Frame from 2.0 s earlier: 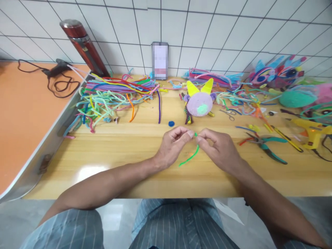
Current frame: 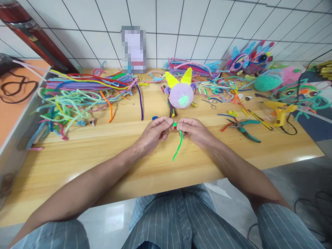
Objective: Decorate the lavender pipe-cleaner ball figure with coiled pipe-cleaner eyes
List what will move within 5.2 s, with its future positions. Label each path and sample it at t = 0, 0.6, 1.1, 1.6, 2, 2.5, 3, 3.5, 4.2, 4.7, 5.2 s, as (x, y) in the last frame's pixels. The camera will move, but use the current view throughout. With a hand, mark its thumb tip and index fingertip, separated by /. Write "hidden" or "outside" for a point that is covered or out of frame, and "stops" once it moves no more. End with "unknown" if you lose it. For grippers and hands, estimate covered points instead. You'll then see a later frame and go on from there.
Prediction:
bright green pipe cleaner: (181, 140) (173, 140) (179, 142) (177, 137) (174, 139) (182, 144) (173, 140) (181, 142) (180, 137) (179, 140) (183, 138)
left hand: (178, 121)/(172, 128) (177, 122)/(171, 128) (181, 126)/(173, 129) (177, 121)/(172, 127) (180, 125)/(173, 130) (182, 128)/(175, 129) (176, 125)/(172, 132) (182, 128)/(174, 130) (175, 120)/(172, 124) (182, 128)/(174, 129) (179, 125)/(175, 130)

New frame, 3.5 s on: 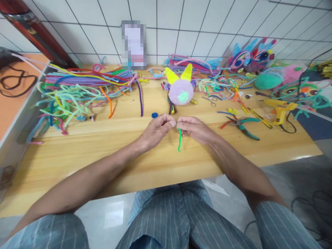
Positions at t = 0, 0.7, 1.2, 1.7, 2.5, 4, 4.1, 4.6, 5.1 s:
bright green pipe cleaner: (180, 138) (179, 133) (178, 136) (182, 133) (174, 134) (179, 132) (177, 132) (169, 122) (177, 95)
left hand: (181, 123)/(173, 126) (174, 115)/(172, 120) (181, 123)/(173, 125) (178, 120)/(174, 126) (175, 119)/(173, 128) (177, 121)/(173, 123) (177, 119)/(172, 122) (164, 107)/(166, 111) (182, 76)/(171, 88)
right hand: (174, 126)/(178, 129) (175, 125)/(178, 128) (174, 126)/(178, 129) (176, 124)/(179, 129) (175, 124)/(179, 132) (172, 125)/(178, 124) (171, 122)/(177, 122) (164, 112)/(172, 114) (174, 84)/(179, 91)

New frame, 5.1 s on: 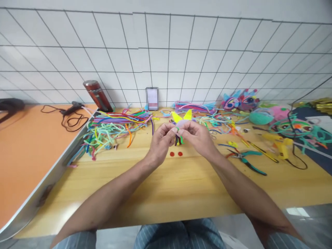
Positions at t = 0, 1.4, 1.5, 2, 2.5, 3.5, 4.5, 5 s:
bright green pipe cleaner: (178, 136) (182, 130) (182, 130) (178, 131) (180, 130) stops
right hand: (176, 130)/(180, 132) (184, 130)/(185, 133) (185, 130)/(185, 133) (180, 131)/(182, 133) (179, 130)/(181, 132) (176, 128)/(178, 131) (179, 129)/(179, 133) (181, 128)/(180, 130)

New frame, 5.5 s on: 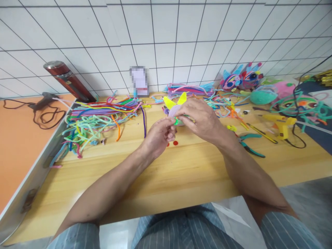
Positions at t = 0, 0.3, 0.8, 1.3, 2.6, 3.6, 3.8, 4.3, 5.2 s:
bright green pipe cleaner: (177, 122) (182, 130) (194, 145) (201, 155) (204, 153) (199, 138) (200, 137) (207, 142) (250, 121)
teal-handled pliers: (244, 141) (244, 141) (244, 141) (244, 141) (244, 141) (260, 142) (278, 137) (225, 141) (286, 142)
left hand: (176, 121)/(171, 125) (184, 129)/(176, 131) (197, 147)/(191, 144) (204, 159)/(199, 157) (204, 162)/(199, 162) (202, 148)/(196, 147) (201, 147)/(196, 147) (203, 151)/(199, 154) (247, 131)/(239, 130)
right hand: (179, 116)/(174, 119) (183, 124)/(182, 127) (198, 138)/(196, 140) (205, 148)/(203, 149) (200, 155)/(201, 157) (258, 146)/(259, 136) (269, 144)/(266, 131) (227, 145)/(223, 141) (272, 147)/(272, 138)

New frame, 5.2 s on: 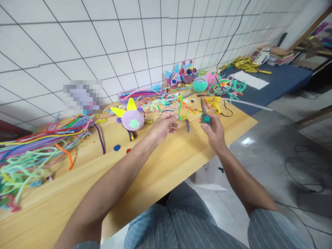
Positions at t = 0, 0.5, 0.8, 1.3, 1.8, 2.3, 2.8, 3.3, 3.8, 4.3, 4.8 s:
bright green pipe cleaner: (181, 109) (164, 119) (163, 122) (158, 125) (158, 125) (150, 125) (141, 126) (141, 131) (140, 134) (139, 135) (140, 138)
teal-handled pliers: (205, 117) (177, 131) (175, 132) (173, 131) (174, 132) (172, 133) (169, 133) (171, 133) (170, 135) (171, 136) (173, 137)
left hand: (181, 117)/(177, 118) (168, 132)/(164, 132) (167, 133)/(163, 135) (164, 136)/(161, 136) (163, 135)/(166, 136) (160, 136)/(164, 135) (155, 135)/(159, 136) (156, 136)/(158, 138) (158, 138)/(158, 141) (158, 139)/(158, 141) (161, 139)/(159, 144)
right hand: (202, 123)/(203, 116) (176, 137)/(177, 121) (174, 138)/(174, 121) (173, 137)/(172, 120) (175, 136)/(172, 125) (172, 139)/(171, 123) (169, 140)/(169, 124) (170, 140)/(170, 124) (170, 140)/(169, 126) (171, 140)/(170, 130) (174, 139)/(171, 133)

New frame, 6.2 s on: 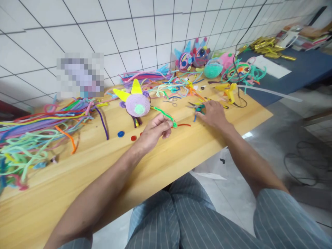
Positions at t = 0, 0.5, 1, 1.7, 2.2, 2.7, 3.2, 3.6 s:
bright green pipe cleaner: (167, 116) (169, 117) (166, 115) (175, 122) (170, 126) (160, 124) (109, 111) (111, 110)
left hand: (173, 124)/(171, 125) (175, 125)/(172, 127) (170, 123)/(165, 124) (178, 130)/(173, 132) (172, 132)/(168, 131) (145, 126)/(145, 131) (94, 105)/(108, 116) (107, 107)/(111, 115)
right hand: (197, 111)/(200, 105) (173, 122)/(175, 124) (172, 113)/(174, 116) (174, 125)/(170, 121) (172, 121)/(174, 125) (151, 123)/(152, 128) (114, 109)/(118, 112) (119, 108)/(118, 111)

